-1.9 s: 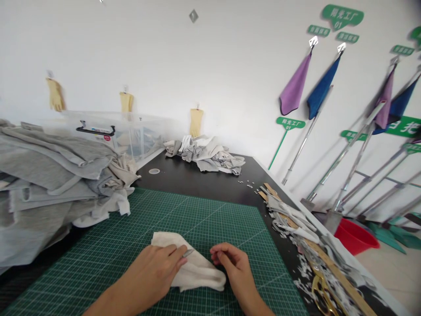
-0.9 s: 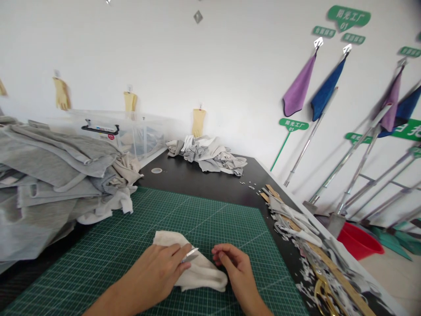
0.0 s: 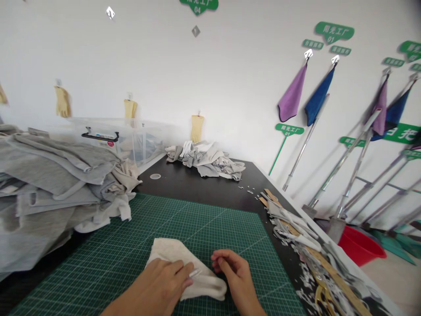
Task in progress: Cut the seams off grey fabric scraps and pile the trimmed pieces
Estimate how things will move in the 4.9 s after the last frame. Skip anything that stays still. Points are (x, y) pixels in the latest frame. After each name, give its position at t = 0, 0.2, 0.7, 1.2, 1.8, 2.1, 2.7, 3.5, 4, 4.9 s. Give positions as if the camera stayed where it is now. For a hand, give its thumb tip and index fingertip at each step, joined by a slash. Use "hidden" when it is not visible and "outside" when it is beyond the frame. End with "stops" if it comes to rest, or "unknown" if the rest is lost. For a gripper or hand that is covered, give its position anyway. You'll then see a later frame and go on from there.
blue-handled thread snips: (193, 274) (191, 271) (174, 249) (176, 251) (191, 275) (185, 264) (170, 247) (176, 256) (180, 257) (180, 259)
left hand: (187, 282)/(197, 269) (187, 279)/(196, 265) (173, 252)/(178, 242) (173, 255)/(180, 247) (187, 284)/(196, 268) (182, 273)/(190, 257) (170, 250)/(174, 243) (174, 261)/(181, 252) (177, 263)/(183, 253) (178, 264)/(184, 252)
right hand: (217, 256)/(213, 256) (217, 256)/(214, 255) (219, 256)/(215, 255) (220, 254)/(216, 252) (219, 254)/(216, 252) (220, 254)/(216, 251) (221, 255)/(217, 250) stops

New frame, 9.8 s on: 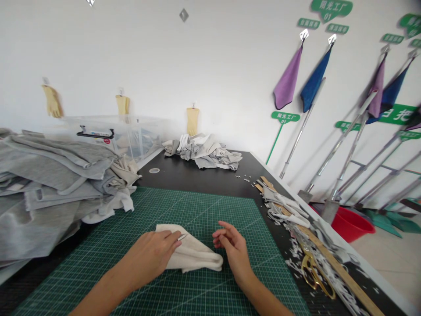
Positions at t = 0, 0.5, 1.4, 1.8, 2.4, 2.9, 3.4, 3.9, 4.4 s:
folded cream fabric piece: (185, 250) (185, 250) (175, 251) (178, 260) (165, 254) (139, 161) (92, 151) stops
blue-handled thread snips: (180, 238) (178, 238) (151, 228) (146, 224) (149, 224) (151, 225) (151, 226) stops
left hand: (178, 243)/(183, 235) (178, 242)/(183, 231) (157, 227)/(160, 218) (150, 222)/(153, 217) (150, 233)/(149, 230) (153, 227)/(157, 223) (152, 227)/(156, 224) (153, 226)/(158, 223) (155, 228)/(161, 223)
right hand: (220, 233)/(219, 224) (220, 233)/(220, 223) (193, 253)/(197, 233) (188, 255)/(187, 253) (171, 245)/(173, 243) (136, 158)/(140, 162) (114, 145)/(116, 143) (175, 208)/(174, 201) (193, 203)/(190, 197)

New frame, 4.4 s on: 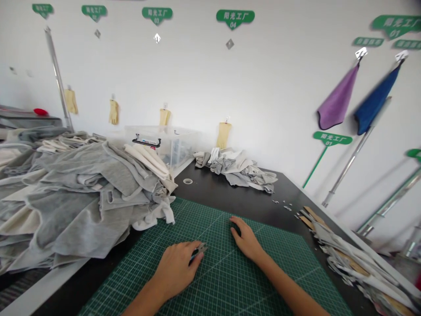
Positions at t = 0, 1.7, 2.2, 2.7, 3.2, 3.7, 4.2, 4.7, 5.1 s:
folded grey fabric piece: (237, 179) (235, 177) (239, 189) (263, 232) outside outside outside outside outside
blue-handled thread snips: (198, 252) hidden (198, 249) (198, 252) (195, 258) (194, 257) (195, 256) (210, 251) (239, 291)
right hand: (234, 228)/(229, 219) (238, 182)/(238, 180) (251, 197)/(248, 191) (288, 223)/(277, 211) outside/(290, 314) outside/(298, 284) outside/(252, 275) (267, 305)/(255, 276) (266, 299)/(255, 272)

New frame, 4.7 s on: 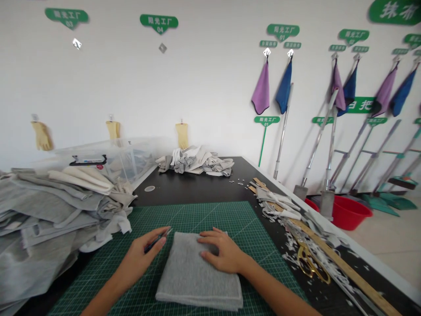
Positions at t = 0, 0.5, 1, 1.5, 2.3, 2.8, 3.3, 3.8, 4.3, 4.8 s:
blue-handled thread snips: (157, 238) (184, 257) (185, 261) (186, 265) stops
left hand: (165, 236)/(170, 227) (191, 263)/(195, 252) (188, 269)/(195, 250) (187, 269)/(194, 258) (187, 271)/(194, 260) (189, 273)/(195, 261) stops

